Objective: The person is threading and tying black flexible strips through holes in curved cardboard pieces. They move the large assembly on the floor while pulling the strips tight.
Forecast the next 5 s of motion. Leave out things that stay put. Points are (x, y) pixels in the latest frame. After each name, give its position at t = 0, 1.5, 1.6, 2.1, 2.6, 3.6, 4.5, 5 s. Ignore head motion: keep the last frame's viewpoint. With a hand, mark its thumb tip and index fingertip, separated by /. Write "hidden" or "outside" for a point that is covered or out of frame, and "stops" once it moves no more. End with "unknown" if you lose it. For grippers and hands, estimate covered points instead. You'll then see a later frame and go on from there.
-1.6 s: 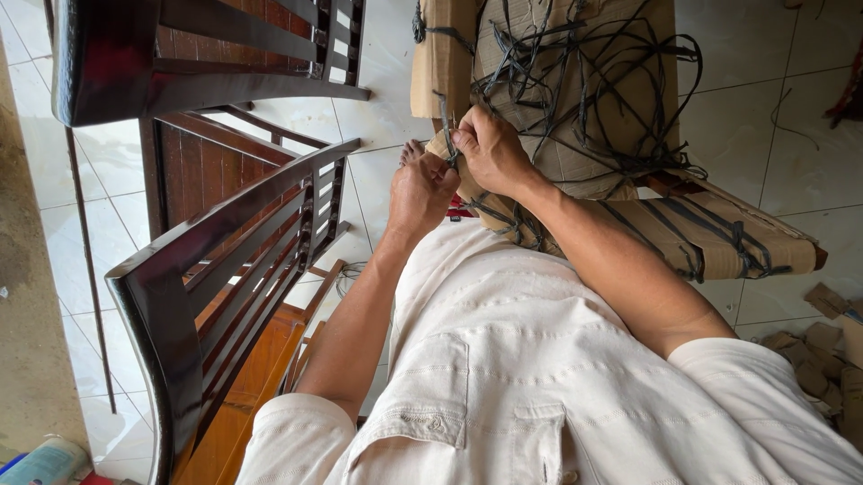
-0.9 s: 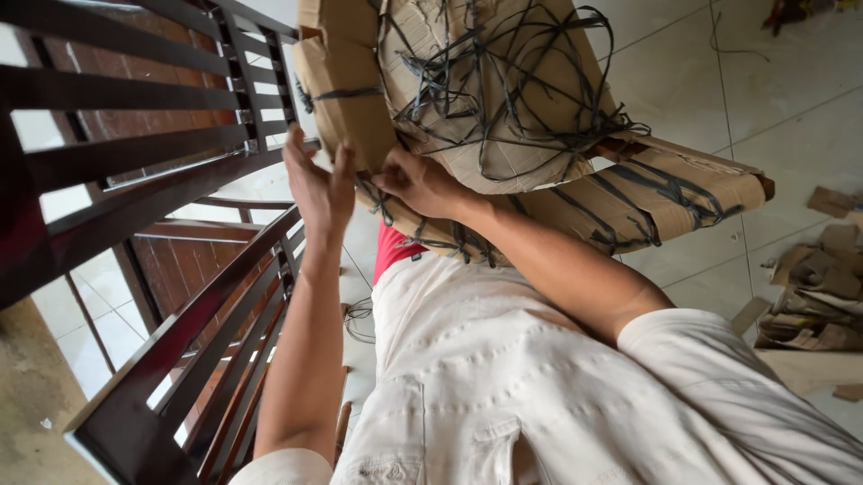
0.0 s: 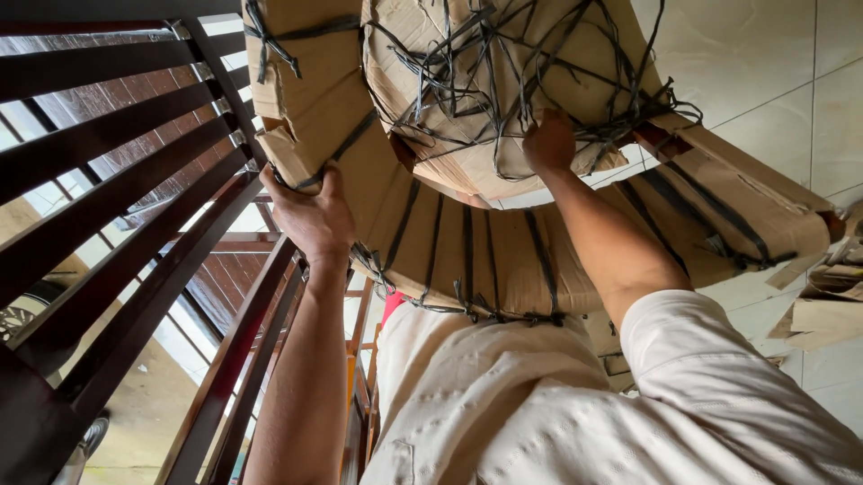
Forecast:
cardboard-wrapped curved chair: (492, 148) (494, 180) (495, 182) (466, 158) (478, 156) (464, 270) stops
black flexible strip: (542, 124) (715, 28) (734, 58) (498, 60) (488, 80) (414, 281) (586, 285) (527, 337)
left hand: (327, 169)/(287, 158) (318, 194)/(286, 181) (319, 192)/(286, 181) (323, 177)/(281, 170) (323, 178)/(281, 169) (423, 327)/(448, 251) (375, 252)/(397, 235) (464, 377)/(475, 294)
right hand: (533, 127)/(541, 118) (701, 36)/(660, 53) (716, 65)/(682, 77) (494, 78)/(493, 75) (487, 82)/(485, 77) (418, 290)/(415, 280) (624, 272)/(601, 258) (527, 335)/(508, 329)

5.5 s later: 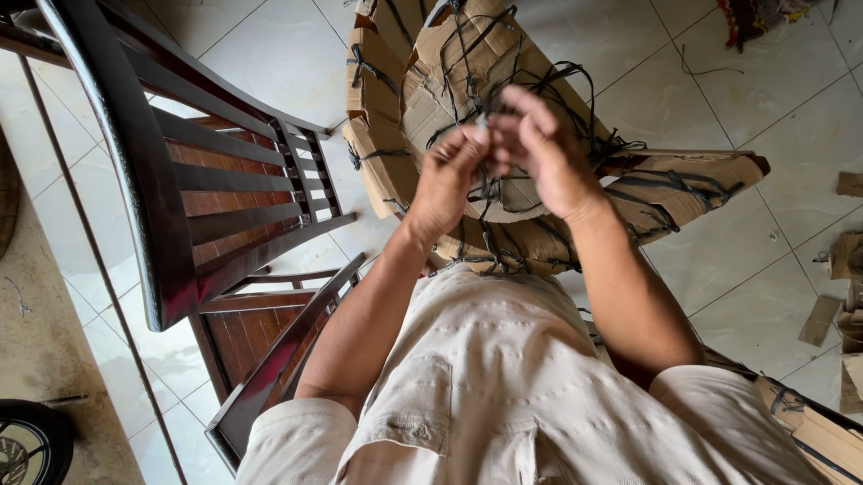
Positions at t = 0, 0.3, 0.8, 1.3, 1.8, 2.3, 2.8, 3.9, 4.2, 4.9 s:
black flexible strip: (485, 132) (450, 146) (535, 107) (519, 141) (508, 142) (473, 196) (494, 192) (464, 141) (421, 171) (440, 168)
left hand: (482, 138)/(496, 146) (393, 83)/(411, 80) (376, 107)/(389, 103) (489, 195)/(487, 205) (479, 154)/(493, 173) (393, 142)/(414, 154) (505, 234)/(496, 252) (358, 175)/(365, 175) (365, 184)/(372, 185) (331, 208)/(340, 210)
right hand: (523, 120)/(500, 98) (480, 167)/(470, 160) (537, 98)/(526, 107) (540, 103)/(535, 113) (539, 121)/(536, 139) (529, 221)/(535, 234) (487, 163)/(470, 158) (469, 151)/(465, 151) (428, 172)/(426, 179) (461, 160)/(464, 174)

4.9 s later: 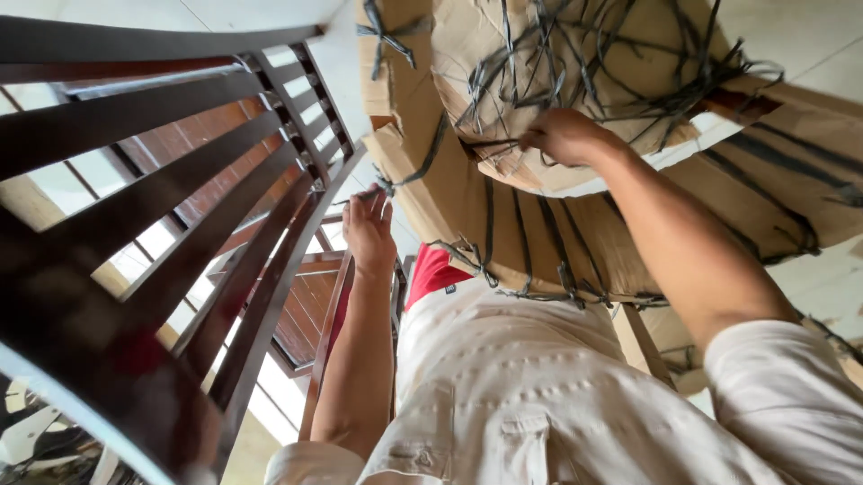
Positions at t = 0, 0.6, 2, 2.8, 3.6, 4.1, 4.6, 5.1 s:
black flexible strip: (492, 143) (478, 219) (430, 246) (438, 241) (436, 221) (434, 221) (438, 219) (439, 213)
left hand: (351, 197)/(362, 198) (428, 220)/(436, 224) (431, 247)/(438, 255) (424, 234)/(427, 242) (439, 216)/(442, 226) (433, 218)/(437, 231) (426, 217)/(431, 227) (430, 207)/(431, 210)
right hand: (524, 138)/(525, 153) (517, 242)/(527, 251) (444, 246)/(451, 246) (442, 228)/(452, 233) (465, 225)/(442, 217) (451, 222)/(451, 219) (454, 219)/(463, 218) (449, 224)/(434, 192)

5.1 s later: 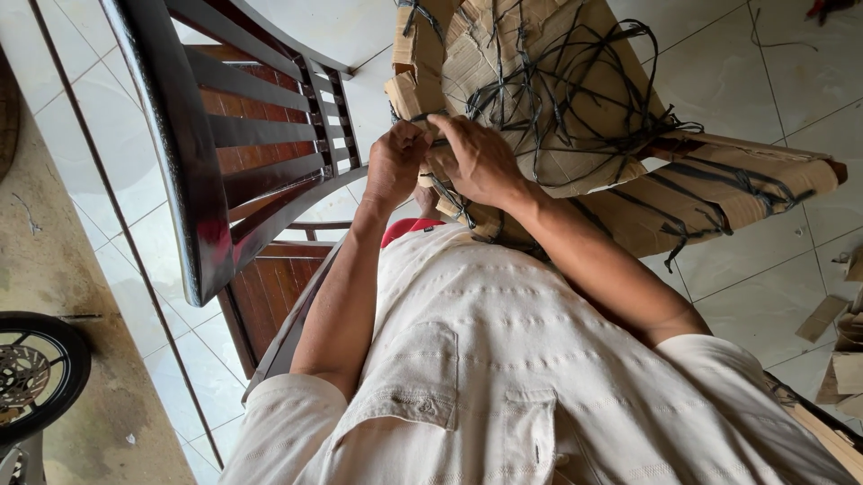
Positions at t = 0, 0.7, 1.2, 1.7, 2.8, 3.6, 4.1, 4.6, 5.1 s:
black flexible strip: (434, 141) (426, 137) (432, 144) (424, 149) (430, 148) (451, 139) (459, 152) (451, 142) (453, 142)
left hand: (428, 138)/(428, 142) (414, 140)/(409, 125) (429, 157)/(425, 132) (421, 160)/(413, 134) (408, 163)/(409, 165) (436, 148)/(445, 137) (441, 142)/(448, 124) (422, 138)/(427, 134) (430, 137)/(431, 138)
right hand: (441, 148)/(433, 119) (429, 152)/(436, 136) (438, 148)/(435, 138) (439, 156)/(439, 160) (455, 144)/(462, 152) (467, 136)/(473, 148) (472, 153)/(474, 164) (490, 127)/(489, 140) (484, 146)/(484, 157)

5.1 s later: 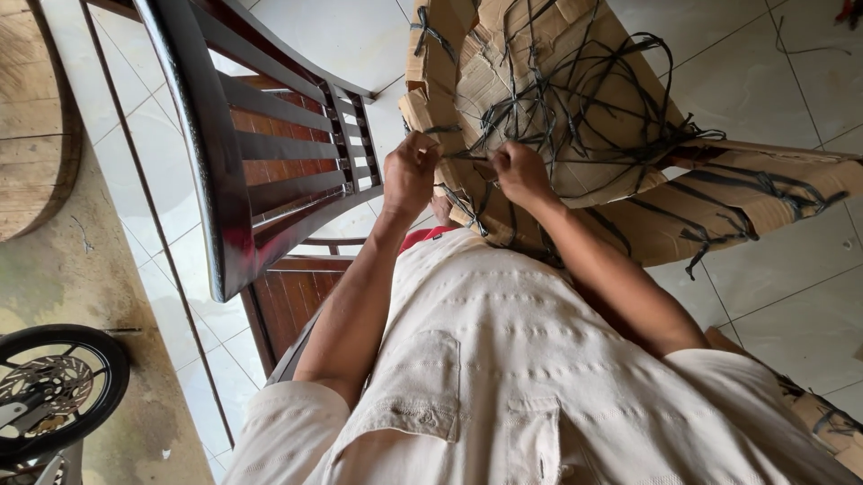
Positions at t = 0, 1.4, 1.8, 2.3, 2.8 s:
black flexible strip: (461, 155) (448, 151) (439, 147) (445, 146) (436, 140)
left hand: (438, 150)/(439, 151) (456, 162)/(454, 151) (449, 158)/(451, 148) (437, 147)/(434, 139) (436, 149)/(427, 135)
right hand: (492, 159)/(493, 170) (452, 138)/(460, 151) (454, 145)/(444, 140) (457, 145)/(453, 152) (437, 156)/(436, 143)

